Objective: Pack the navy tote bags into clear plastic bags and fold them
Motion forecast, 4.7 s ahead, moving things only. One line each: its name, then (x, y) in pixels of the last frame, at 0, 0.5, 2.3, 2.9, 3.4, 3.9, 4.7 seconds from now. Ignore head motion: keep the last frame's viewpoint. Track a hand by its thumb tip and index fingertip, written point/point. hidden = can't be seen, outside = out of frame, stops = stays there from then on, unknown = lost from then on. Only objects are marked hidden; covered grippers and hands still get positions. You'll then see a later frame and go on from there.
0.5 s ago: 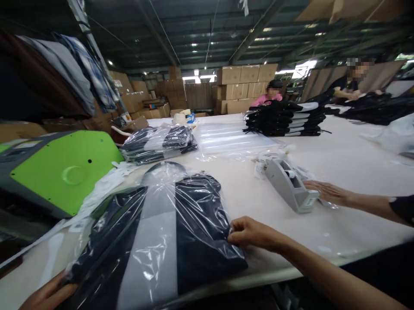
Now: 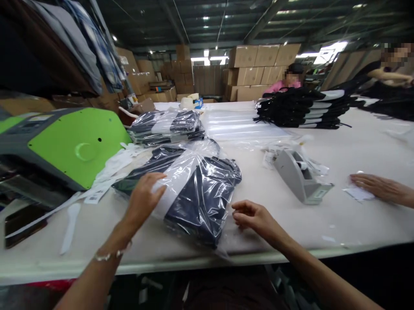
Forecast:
navy tote bag in clear plastic sleeve: (181, 188) (179, 187) hidden hidden (165, 185) (175, 187) (170, 189)
piece of clear tape: hidden hidden hidden (318, 174) (324, 192) (216, 206) (206, 224)
left hand: (163, 184)/(163, 176) (198, 251)/(198, 249) unknown
right hand: (231, 215)/(230, 210) (210, 238)/(202, 228) (324, 169)/(321, 170) (313, 168)/(319, 172) (329, 197)/(331, 203) (223, 219)/(222, 202) (204, 224)/(216, 223)

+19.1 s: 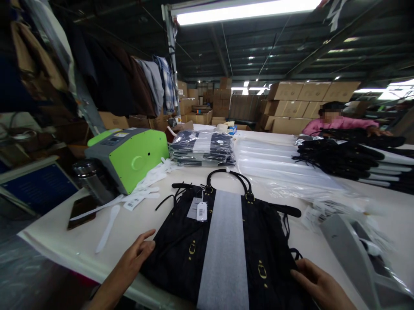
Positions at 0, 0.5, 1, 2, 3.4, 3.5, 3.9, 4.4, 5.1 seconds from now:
dark tote bag with white paper band and gold buckles: (223, 250) (198, 239) (195, 238) (213, 241) (217, 239) (217, 238) (217, 239) (219, 234) (219, 229)
left hand: (151, 240)/(153, 232) (168, 174)/(167, 173) (144, 239)/(143, 230) (212, 191)/(217, 184) (191, 190)/(191, 183) (191, 190)/(191, 183) (186, 181)/(185, 178) (187, 180)/(185, 185) (187, 183)/(187, 185)
right hand: (289, 273)/(291, 275) outside (278, 286)/(267, 267) outside (271, 242)/(264, 229) (271, 245)/(268, 233) (275, 209)/(273, 206) (258, 188)/(260, 196) (261, 196)/(269, 197)

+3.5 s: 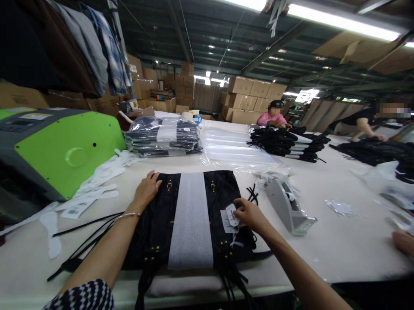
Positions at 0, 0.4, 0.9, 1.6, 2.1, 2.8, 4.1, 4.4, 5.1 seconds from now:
dark tote bag with white paper band and gold buckles: (191, 220) (191, 220) (193, 216) (192, 211) (193, 201) (192, 197) (192, 197) (199, 203) (200, 205)
left hand: (161, 181)/(159, 173) (153, 172)/(151, 169) (154, 171)/(152, 177) (154, 174)/(155, 176) (154, 174)/(156, 175) (152, 170)/(146, 173) (153, 174)/(156, 181) (160, 173)/(158, 167) (174, 163)/(171, 169)
right hand: (236, 212)/(233, 204) (238, 183)/(236, 182) (224, 170)/(226, 177) (227, 176)/(232, 176) (226, 172)/(230, 177) (228, 172)/(229, 180) (230, 183)/(228, 189) (235, 178)/(237, 178) (218, 169)/(219, 167)

